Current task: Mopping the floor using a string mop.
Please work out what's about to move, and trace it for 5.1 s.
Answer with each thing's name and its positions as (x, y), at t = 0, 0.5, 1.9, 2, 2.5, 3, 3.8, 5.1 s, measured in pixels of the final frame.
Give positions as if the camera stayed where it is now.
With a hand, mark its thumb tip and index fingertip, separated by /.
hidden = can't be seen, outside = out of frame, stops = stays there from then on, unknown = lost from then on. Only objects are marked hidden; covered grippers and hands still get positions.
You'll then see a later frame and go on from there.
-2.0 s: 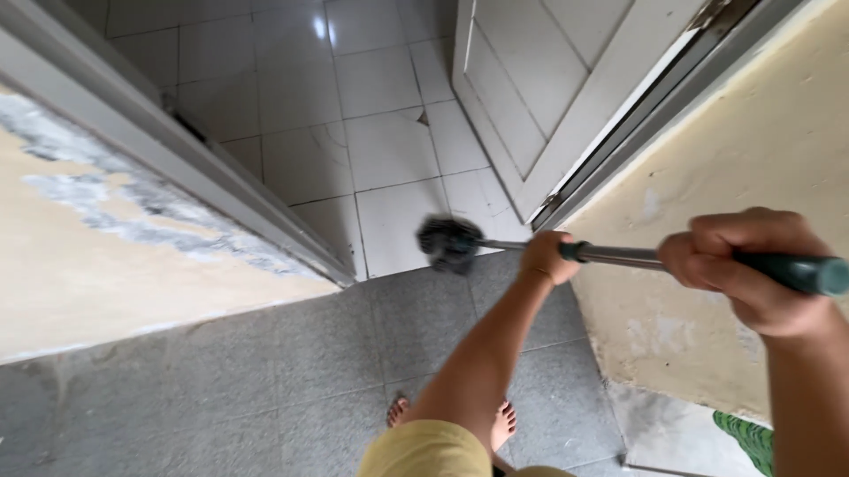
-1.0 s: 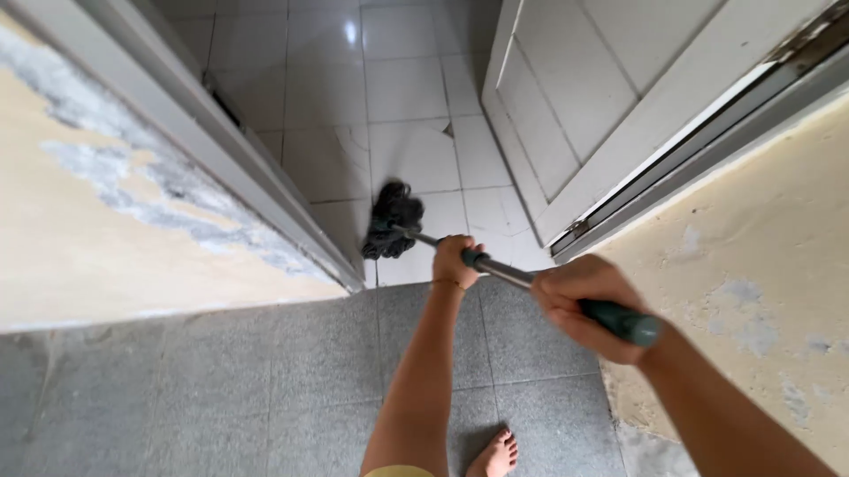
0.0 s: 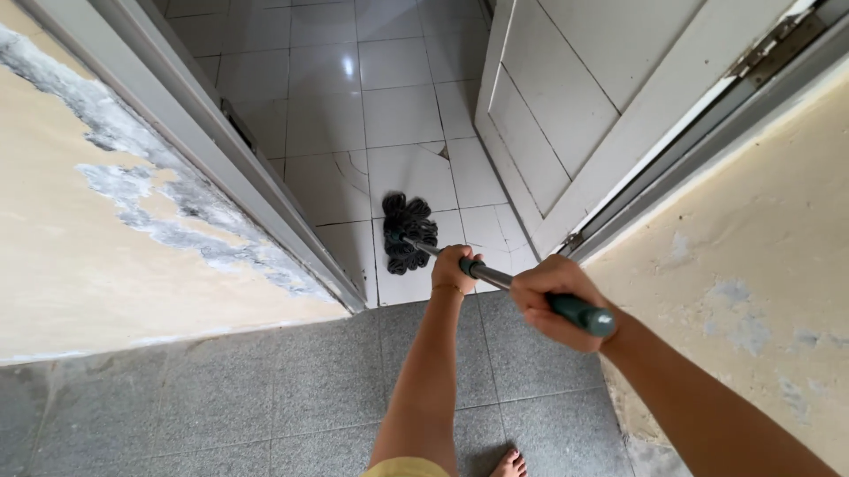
gray string mop with steel and green handle: (470, 266) (467, 274) (491, 270) (481, 278) (540, 273) (645, 346) (447, 368) (346, 395)
left hand: (478, 260)/(466, 274) (477, 259)/(463, 274) (503, 265)/(487, 280) (496, 264)/(480, 281) (542, 270)/(526, 277) (654, 349)/(638, 349) (462, 353)/(453, 357) (378, 369)/(378, 380)
right hand: (534, 322)/(562, 313) (532, 343)/(555, 337) (577, 325)/(603, 314) (552, 330)/(553, 322) (647, 337)/(671, 337) (782, 452)/(846, 464) (557, 442)/(613, 452) (423, 437)/(452, 425)

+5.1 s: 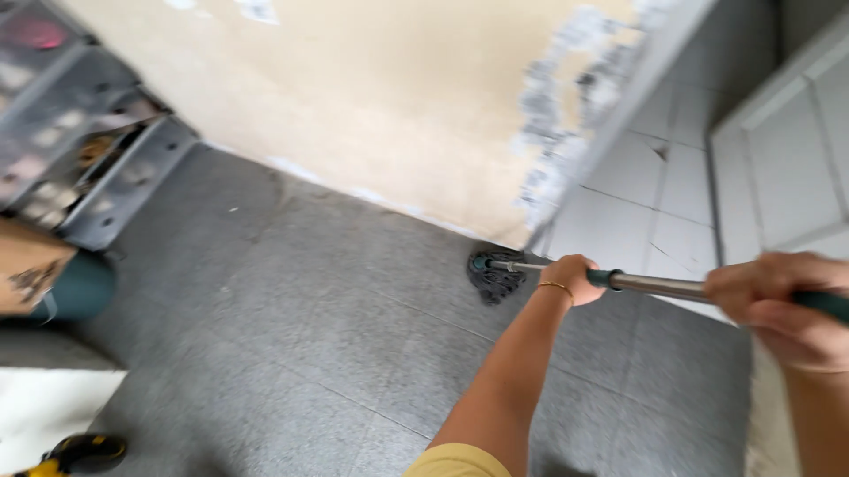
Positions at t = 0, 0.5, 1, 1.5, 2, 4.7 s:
gray string mop with steel and green handle: (601, 278) (443, 207) (430, 157) (349, 160) (298, 159) (354, 193)
left hand: (602, 283)/(593, 293) (451, 217)/(451, 217) (443, 169)/(439, 182) (373, 174)/(365, 184) (333, 172)/(323, 182) (352, 204)/(351, 208)
right hand: (763, 314)/(799, 319) (512, 203)/(532, 201) (492, 107)/(508, 105) (382, 144)/(397, 141) (306, 143)/(323, 147) (438, 225)/(426, 221)

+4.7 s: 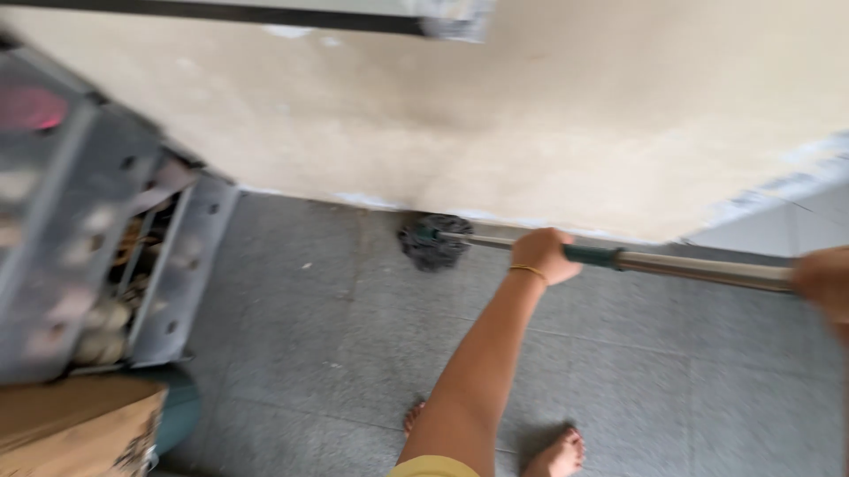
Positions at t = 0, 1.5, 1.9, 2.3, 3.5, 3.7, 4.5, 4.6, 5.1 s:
gray string mop with steel and green handle: (588, 254) (694, 280) (470, 297) (371, 324) (411, 310) (412, 309) (425, 309) (404, 322) (385, 301)
left hand: (566, 262)/(563, 267) (674, 286)/(665, 292) (466, 285)/(464, 286) (387, 290)/(386, 297) (397, 303)/(398, 309) (416, 295)/(415, 291) (428, 278)/(411, 295) (415, 281)/(396, 289) (398, 270)/(383, 277)

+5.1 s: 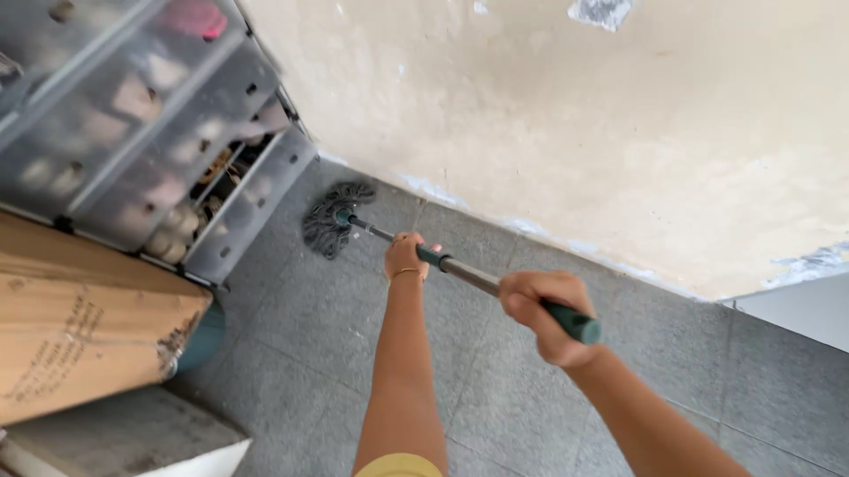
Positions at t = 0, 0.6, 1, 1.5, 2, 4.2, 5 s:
gray string mop with steel and green handle: (430, 256) (380, 225) (642, 262) (825, 354) (504, 232) (382, 337) (778, 426)
left hand: (440, 244)/(423, 248) (390, 241)/(389, 218) (641, 275)/(632, 255) (833, 370)/(787, 369) (505, 238)/(502, 239) (394, 308)/(387, 322) (742, 416)/(734, 418)
right hand: (519, 300)/(533, 316) (438, 262)/(448, 276) unknown

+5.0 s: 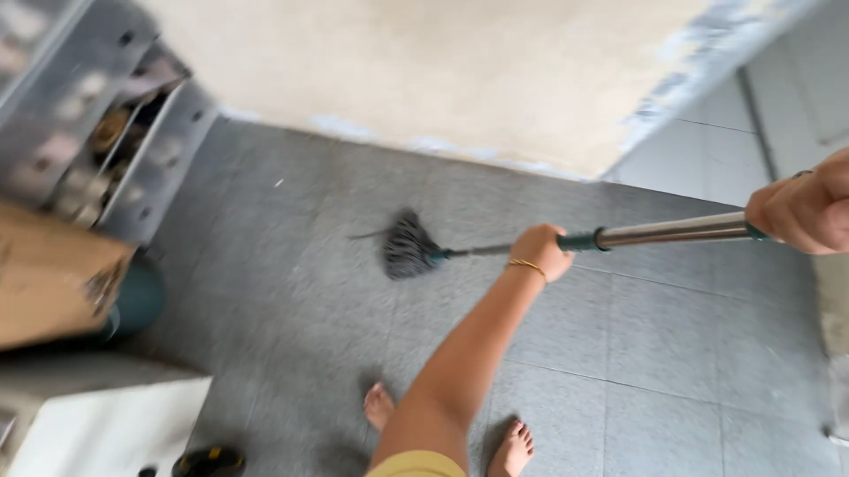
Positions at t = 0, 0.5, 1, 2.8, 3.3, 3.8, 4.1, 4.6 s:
gray string mop with steel and green handle: (577, 241) (683, 294) (330, 308) (673, 340) (289, 397) (457, 362) (747, 403) outside
left hand: (566, 248)/(563, 254) (679, 299)/(671, 307) (365, 280)/(365, 297) (657, 331)/(648, 340) (324, 340)/(317, 358) (440, 339)/(440, 332) (676, 366)/(670, 360) (836, 434)/(824, 436)

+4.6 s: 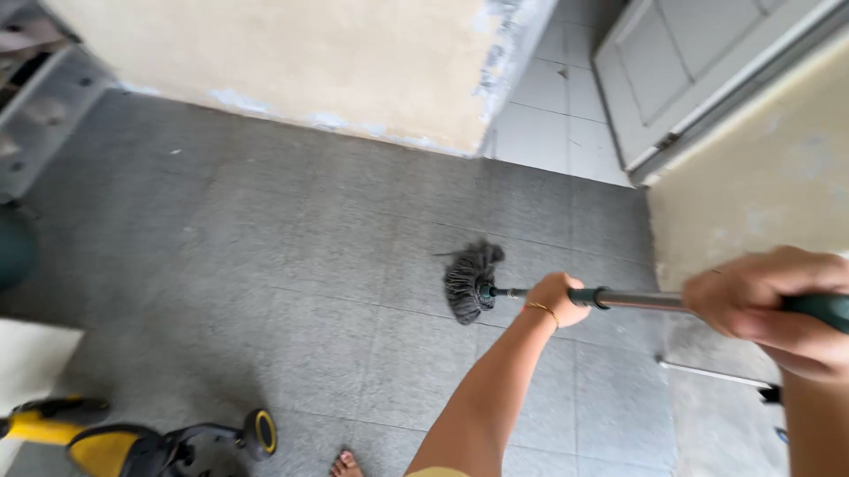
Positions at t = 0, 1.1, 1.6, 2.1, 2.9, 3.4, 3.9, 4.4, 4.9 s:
gray string mop with steel and green handle: (584, 297) (259, 318) (542, 254) (537, 214) (372, 138) (540, 158) (746, 204) (639, 183) (412, 104)
left hand: (579, 297)/(575, 303) (287, 300)/(280, 312) (524, 258)/(519, 258) (517, 224)/(515, 222) (377, 158)/(366, 161) (509, 185)/(510, 186) (730, 237)/(719, 237) (629, 199)/(620, 204) (413, 140)/(411, 142)
right hand: (743, 318)/(785, 324) (311, 343)/(351, 345) (709, 250)/(715, 276) (692, 204)/(697, 225) (428, 123)/(444, 134) (659, 126)/(670, 144) (841, 183)/outside (779, 198)/(812, 185) (498, 51)/(505, 54)

